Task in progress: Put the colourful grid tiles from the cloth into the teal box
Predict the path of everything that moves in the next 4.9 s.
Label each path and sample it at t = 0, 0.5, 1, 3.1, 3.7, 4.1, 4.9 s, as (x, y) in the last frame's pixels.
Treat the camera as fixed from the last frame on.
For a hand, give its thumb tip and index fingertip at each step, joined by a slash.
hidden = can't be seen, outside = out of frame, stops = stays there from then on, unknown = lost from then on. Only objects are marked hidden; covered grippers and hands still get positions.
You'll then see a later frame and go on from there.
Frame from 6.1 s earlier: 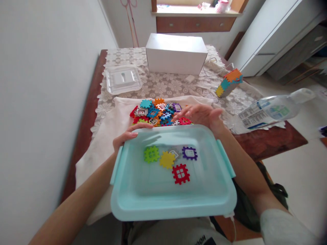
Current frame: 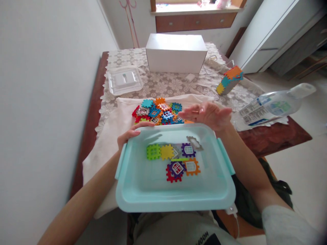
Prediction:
grey arched window tile: (195, 143) (192, 147) (189, 151) hidden (188, 150) stops
blue grid tile: hidden hidden hidden (170, 119) (170, 119) (172, 118) (182, 120)
right hand: (226, 111)/(198, 115) (178, 121)/(176, 119) (179, 120)/(177, 118) (180, 121)/(176, 119) (178, 124)/(173, 119) (177, 123)/(172, 119) (179, 127)/(173, 121)

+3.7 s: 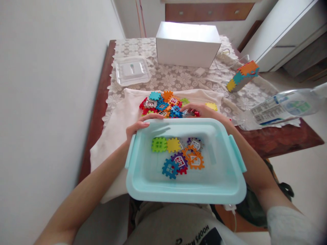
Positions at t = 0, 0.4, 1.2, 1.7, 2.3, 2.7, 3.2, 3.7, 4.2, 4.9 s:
blue grid tile: (176, 112) (179, 112) (189, 114) (190, 114) (191, 111) (192, 109) (194, 106) (196, 104) (207, 104) (190, 143)
left hand: (149, 129)/(152, 126) (150, 128)/(157, 123) (148, 134)/(149, 129) (151, 137)/(150, 127) (150, 132)/(153, 125) (150, 130)/(157, 123) (152, 131)/(155, 126) (150, 129)/(155, 125) (149, 144)/(147, 129) (149, 140)/(148, 126)
right hand: (185, 119)/(180, 113) (184, 117)/(178, 113) (186, 121)/(180, 115) (185, 121)/(181, 116) (185, 116)/(179, 110) (187, 110)/(180, 107) (187, 107)/(185, 104) (186, 107)/(190, 105) (212, 91)/(205, 98) (184, 115)/(178, 102)

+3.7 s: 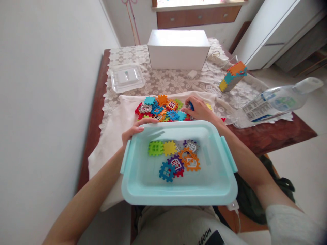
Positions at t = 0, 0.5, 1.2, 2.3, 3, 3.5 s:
blue grid tile: (190, 106) (198, 106) (184, 145) stops
blue grid tile: hidden hidden hidden (179, 113) (183, 111) (191, 133)
left hand: (145, 134)/(150, 130) (144, 148)/(142, 134) (144, 144)/(143, 131) (144, 141)/(142, 133) (144, 137)/(149, 128) (145, 136)/(149, 129)
right hand: (181, 109)/(185, 107) (202, 94)/(197, 100) (178, 117)/(173, 105) (177, 115)/(175, 110) (180, 114)/(180, 109) (206, 116)/(200, 116)

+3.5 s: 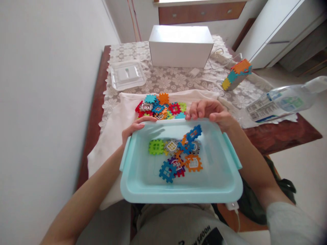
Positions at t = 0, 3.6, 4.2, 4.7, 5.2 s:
blue grid tile: (194, 133) (193, 144) stops
red grid tile: hidden (184, 116) (187, 109) (180, 115) (184, 114)
left hand: (146, 135)/(149, 128) (145, 137)/(149, 129) (145, 145)/(144, 133) stops
right hand: (209, 116)/(202, 115) (177, 127)/(176, 121) (185, 110)/(188, 104) (177, 124)/(171, 111) (177, 122)/(172, 109)

